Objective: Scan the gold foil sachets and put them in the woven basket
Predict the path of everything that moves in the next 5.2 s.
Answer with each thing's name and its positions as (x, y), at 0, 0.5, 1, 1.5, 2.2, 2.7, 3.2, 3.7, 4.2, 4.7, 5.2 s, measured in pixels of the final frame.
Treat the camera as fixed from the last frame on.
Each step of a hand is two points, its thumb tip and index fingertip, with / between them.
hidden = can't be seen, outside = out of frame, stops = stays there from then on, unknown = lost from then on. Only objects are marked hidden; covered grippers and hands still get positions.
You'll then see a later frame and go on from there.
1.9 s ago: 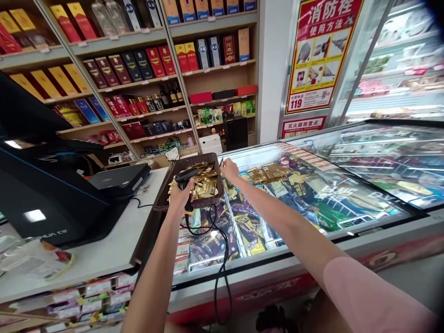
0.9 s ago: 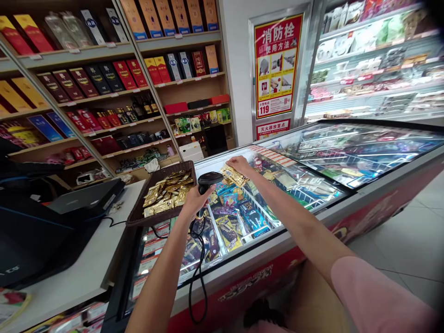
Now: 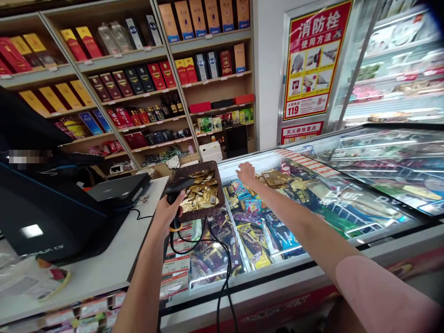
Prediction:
black corded barcode scanner: (178, 189) (182, 193) (215, 181) (235, 180) (205, 185) (174, 199) (187, 191) (225, 181) (239, 179) (234, 181) (190, 190)
gold foil sachet: hidden (208, 179) (243, 176) (256, 179) (255, 183) hidden hidden hidden hidden hidden hidden
gold foil sachet: hidden hidden hidden hidden hidden (206, 190) (219, 182) (257, 176) (260, 177) (255, 180) (252, 183)
left hand: (188, 192)/(182, 199) (193, 196)/(186, 204) (226, 185)/(218, 192) (245, 185)/(235, 194) (218, 187)/(208, 195) (185, 201)/(179, 208) (198, 194)/(192, 201) (235, 186)/(225, 194) (250, 184)/(241, 191) (245, 186)/(235, 194) unknown
right hand: (236, 172)/(237, 171) (216, 180)/(212, 180) (249, 183)/(246, 186) (265, 185)/(260, 189) (259, 185)/(258, 192) (206, 198)/(210, 188) (226, 179)/(229, 179) (265, 174)/(271, 178) (267, 177)/(274, 181) unknown

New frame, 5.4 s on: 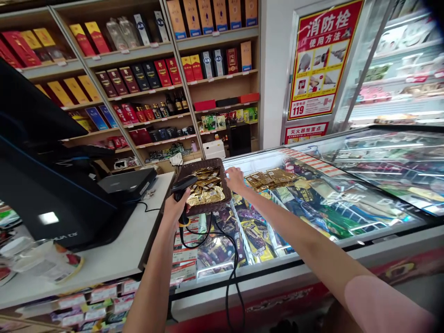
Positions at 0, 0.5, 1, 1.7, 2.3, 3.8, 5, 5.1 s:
black corded barcode scanner: (182, 186) (185, 190) (212, 181) (236, 177) (235, 180) (144, 237) (208, 203) (216, 199)
gold foil sachet: hidden (206, 175) (243, 175) (260, 176) (258, 181) hidden hidden hidden
gold foil sachet: hidden hidden hidden hidden hidden (200, 192) (231, 190) (236, 190)
left hand: (195, 188)/(188, 196) (195, 193)/(190, 199) (223, 183)/(215, 191) (246, 184)/(236, 189) (245, 187)/(234, 193) (155, 241)/(154, 252) (218, 210)/(210, 218) (226, 207)/(217, 214)
right hand: (228, 178)/(226, 175) (214, 175)/(211, 177) (250, 176)/(252, 174) (269, 184)/(266, 181) (266, 190)/(261, 186) (200, 192)/(202, 192) (228, 186)/(226, 182) (234, 185)/(232, 182)

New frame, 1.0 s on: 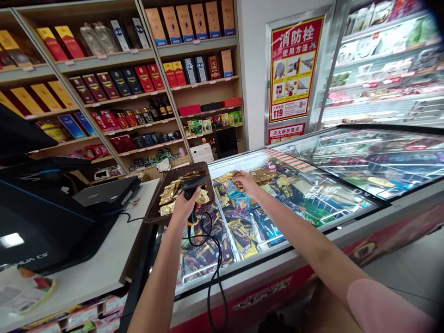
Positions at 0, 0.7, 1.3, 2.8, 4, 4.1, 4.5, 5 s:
black corded barcode scanner: (193, 186) (217, 181) (215, 183) (123, 250) (188, 208) (197, 204) (216, 196) (197, 198)
gold foil sachet: (225, 178) (241, 178) (241, 183) hidden hidden hidden hidden hidden
gold foil sachet: hidden hidden hidden (185, 198) (213, 194) (218, 193) (232, 188) (235, 185)
left hand: (203, 188)/(197, 196) (226, 186)/(217, 193) (224, 189)/(216, 197) (134, 252)/(134, 264) (198, 214)/(191, 223) (206, 210)/(199, 219) (224, 202)/(216, 210) (207, 202)/(199, 211)
right hand: (232, 179)/(234, 176) (250, 185)/(247, 182) (248, 190)/(244, 188) (185, 198)/(187, 198) (210, 189)/(209, 186) (216, 188)/(215, 185) (231, 184)/(230, 181) (243, 182)/(240, 178)

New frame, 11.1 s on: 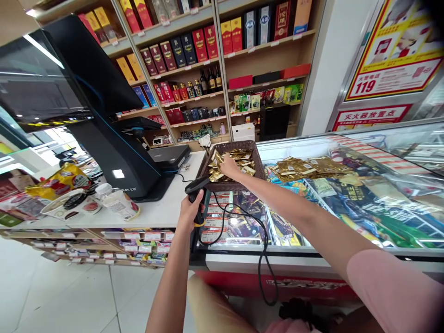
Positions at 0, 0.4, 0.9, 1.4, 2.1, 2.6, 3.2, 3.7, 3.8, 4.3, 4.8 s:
black corded barcode scanner: (196, 189) (217, 178) (270, 164) (278, 161) (243, 158) (204, 165) (243, 156) (284, 151) (286, 151) (267, 151) (225, 158)
gold foil sachet: (217, 160) (248, 161) (291, 161) (295, 162) hidden hidden hidden hidden hidden hidden hidden
gold foil sachet: hidden hidden hidden hidden hidden (235, 167) (257, 159) (289, 156) (291, 156) (308, 161) hidden
left hand: (205, 190)/(202, 198) (227, 182)/(220, 189) (280, 171)/(268, 176) (288, 169)/(276, 175) (254, 163)/(243, 169) (216, 168)/(211, 174) (256, 161)/(245, 167) (297, 158)/(281, 165) (299, 158)/(283, 165) (279, 157)/(265, 164) (236, 162)/(228, 168)
right hand: (221, 166)/(223, 159) (253, 165)/(257, 162) (295, 166)/(298, 164) (299, 167)/(302, 165) (322, 161)/(331, 159) (233, 168)/(239, 169) (261, 155)/(262, 154) (298, 154)/(296, 152) (302, 155)/(299, 153) (315, 159)/(318, 153) (247, 160)/(250, 161)

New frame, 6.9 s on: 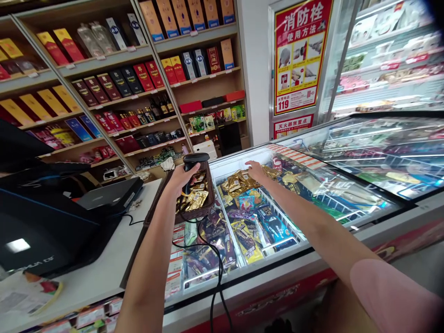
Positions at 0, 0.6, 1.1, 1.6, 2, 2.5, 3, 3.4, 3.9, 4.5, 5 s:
black corded barcode scanner: (194, 160) (171, 171) (173, 171) (174, 172) (202, 172) (209, 172) (188, 172) (172, 176) (173, 175) (192, 172) (212, 181)
gold foil sachet: hidden (188, 182) (190, 181) (192, 179) (226, 169) (254, 170) hidden hidden hidden hidden hidden
gold foil sachet: hidden hidden hidden hidden hidden hidden hidden hidden (188, 186) (224, 173) (242, 180)
left hand: (203, 164)/(195, 170) (180, 172)/(177, 179) (181, 172)/(179, 179) (184, 173)/(180, 179) (210, 176)/(204, 183) (217, 177)/(210, 183) (195, 176)/(190, 181) (181, 178)/(176, 185) (181, 177)/(177, 184) (200, 177)/(195, 182) (217, 188)/(211, 190)
right hand: (250, 169)/(245, 165) (190, 181)/(196, 180) (191, 183)/(195, 181) (194, 174)/(195, 175) (230, 170)/(235, 172) (256, 168)/(263, 173) (267, 169)/(267, 170) (201, 186)/(205, 186) (201, 183)/(199, 184) (233, 173)/(236, 171) (243, 170)/(245, 173)

